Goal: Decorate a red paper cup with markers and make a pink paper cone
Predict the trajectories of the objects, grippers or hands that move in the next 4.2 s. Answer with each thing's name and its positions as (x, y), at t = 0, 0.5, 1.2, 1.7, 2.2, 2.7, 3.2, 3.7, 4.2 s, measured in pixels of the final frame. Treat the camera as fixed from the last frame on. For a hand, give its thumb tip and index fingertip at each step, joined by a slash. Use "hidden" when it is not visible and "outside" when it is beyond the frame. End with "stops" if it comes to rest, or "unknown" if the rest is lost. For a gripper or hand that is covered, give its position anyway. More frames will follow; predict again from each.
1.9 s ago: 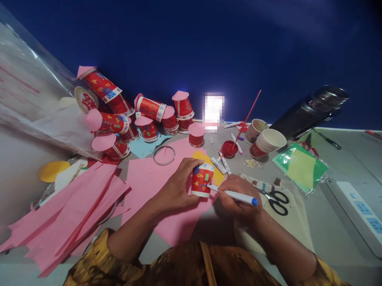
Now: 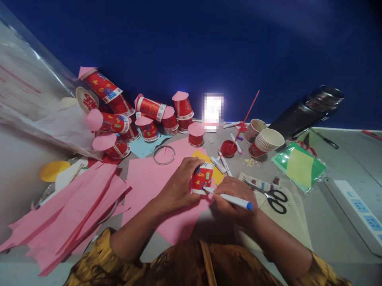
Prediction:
red patterned paper cup: (202, 179) (202, 180) (204, 180) (203, 179) (202, 179) (202, 173) (205, 174) (204, 176) (210, 185)
white marker with blue end: (229, 198) (229, 197) (231, 195) (229, 197) (228, 197) (242, 181) (238, 173) (236, 169) (237, 174)
left hand: (201, 192)/(206, 163) (203, 194)/(206, 164) (203, 193)/(207, 164) (206, 194)/(205, 164) (204, 193)/(206, 164) (203, 185)/(199, 155) (204, 189)/(202, 157) (207, 191)/(200, 155) (208, 201)/(210, 165)
right hand: (216, 192)/(213, 197) (217, 191)/(215, 197) (219, 189)/(216, 194) (217, 191)/(215, 199) (216, 191)/(215, 198) (229, 175)/(225, 172) (229, 170)/(224, 159) (228, 167)/(224, 157) (227, 170)/(225, 160)

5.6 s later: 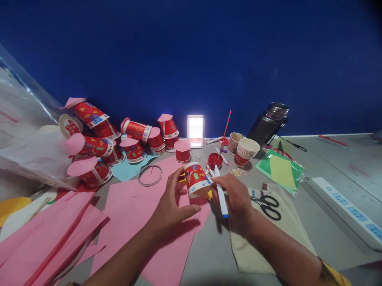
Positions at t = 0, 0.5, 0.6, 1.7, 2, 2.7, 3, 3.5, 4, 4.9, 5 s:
red patterned paper cup: (197, 180) (189, 181) (182, 175) (175, 174) (176, 175) (178, 175) (179, 176) (180, 176) (181, 178) (184, 182) (184, 182)
white marker with blue end: (221, 192) (232, 189) (228, 188) (189, 205) stops
white acrylic marker with red-stained tip: (211, 173) (211, 173) (211, 173) (212, 173) (211, 171) (231, 150) (226, 153) (227, 153) (231, 160) (218, 184) (218, 184)
left hand: (198, 204)/(185, 168) (191, 195)/(182, 166) (187, 190)/(173, 163) (187, 178)/(170, 164) (187, 177)/(172, 166) (187, 176)/(175, 165) (188, 177)/(176, 165) (189, 177)/(175, 165) (189, 184)/(173, 165) (195, 193)/(181, 168) (195, 193)/(181, 168)
right hand: (214, 190)/(211, 182) (219, 186)/(214, 178) (218, 186)/(212, 178) (217, 177)/(216, 173) (216, 176)/(215, 171) (223, 151)/(222, 153) (219, 154)/(220, 156) (220, 153)/(220, 157) (225, 155)/(226, 161) (210, 184)/(207, 186) (210, 184)/(208, 186)

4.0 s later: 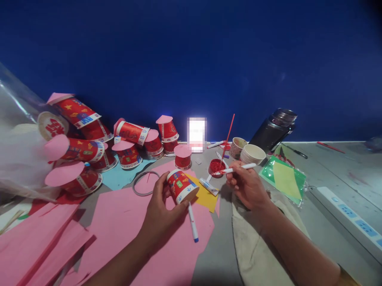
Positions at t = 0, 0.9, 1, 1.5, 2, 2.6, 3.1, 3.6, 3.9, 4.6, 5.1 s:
red patterned paper cup: (182, 188) (185, 193) (185, 193) (186, 193) (186, 193) (187, 193) stops
white acrylic marker with red-stained tip: (238, 168) (227, 200) (227, 199) (226, 199) (226, 200) (231, 196) (230, 196) (229, 196) (230, 196) (233, 191) (233, 206)
left hand: (191, 196)/(173, 173) (198, 207)/(181, 176) (198, 206)/(182, 176) (199, 207)/(182, 177) (199, 206)/(182, 177) (199, 208)/(183, 177) (198, 209)/(182, 177) (199, 210)/(183, 177) (200, 211)/(183, 177) (199, 209)/(184, 177) (196, 209)/(185, 177)
right hand: (232, 164)/(232, 170) (217, 198)/(214, 201) (217, 198)/(214, 201) (216, 199)/(213, 202) (215, 200)/(213, 203) (220, 194)/(218, 199) (221, 195)/(219, 200) (221, 194)/(219, 200) (220, 194)/(219, 200) (225, 188)/(223, 195) (219, 205)/(217, 209)

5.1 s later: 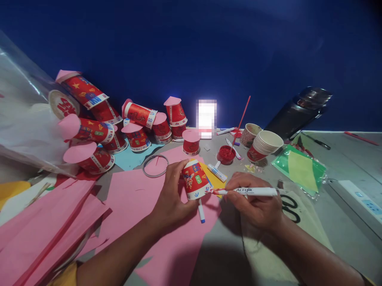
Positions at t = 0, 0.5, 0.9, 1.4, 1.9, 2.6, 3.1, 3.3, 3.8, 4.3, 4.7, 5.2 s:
right hand: (229, 189)/(226, 193) (232, 188)/(229, 191) (231, 190)/(227, 193) (233, 189)/(229, 192) (234, 189)/(230, 192) (233, 190)/(230, 194) (232, 189)/(233, 193) (231, 190)/(232, 194) (229, 190)/(230, 195) (234, 185)/(234, 189) (232, 188)/(230, 192) (234, 186)/(233, 190)

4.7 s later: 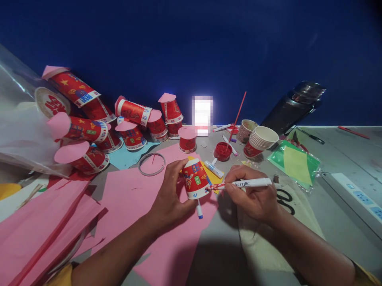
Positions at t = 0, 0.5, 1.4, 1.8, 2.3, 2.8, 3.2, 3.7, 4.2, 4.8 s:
white acrylic marker with red-stained tip: (241, 184) (243, 182) (237, 192) (237, 191) (240, 187) (240, 195) (236, 198) (238, 198) (234, 201) (235, 204)
right hand: (227, 183)/(226, 188) (229, 181)/(229, 186) (223, 192)/(221, 198) (224, 191)/(222, 197) (226, 187)/(224, 191) (223, 193)/(223, 196) (219, 197)/(219, 200) (222, 199)/(221, 201) (219, 201)/(217, 204) (218, 205)/(218, 208)

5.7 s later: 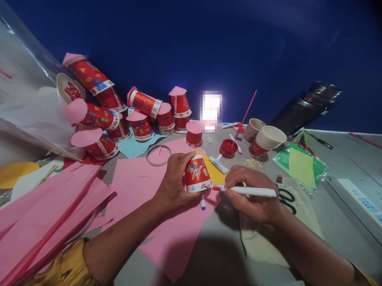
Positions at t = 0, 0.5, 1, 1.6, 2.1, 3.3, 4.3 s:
red patterned paper cup: (198, 173) (198, 174) (198, 173) (204, 180) (200, 167) (196, 169) (197, 171)
white acrylic marker with red-stained tip: (243, 190) (242, 189) (244, 180) (223, 166) (232, 159) (240, 188) (243, 187)
left hand: (205, 187)/(199, 153) (205, 187)/(199, 154) (205, 186)/(198, 152) (210, 201)/(201, 155) (203, 187)/(196, 149) stops
right hand: (227, 189)/(228, 194) (227, 189)/(229, 192) (227, 179)/(223, 171) (210, 203)/(211, 158) (219, 183)/(224, 148) (224, 188)/(219, 190) (229, 187)/(226, 190)

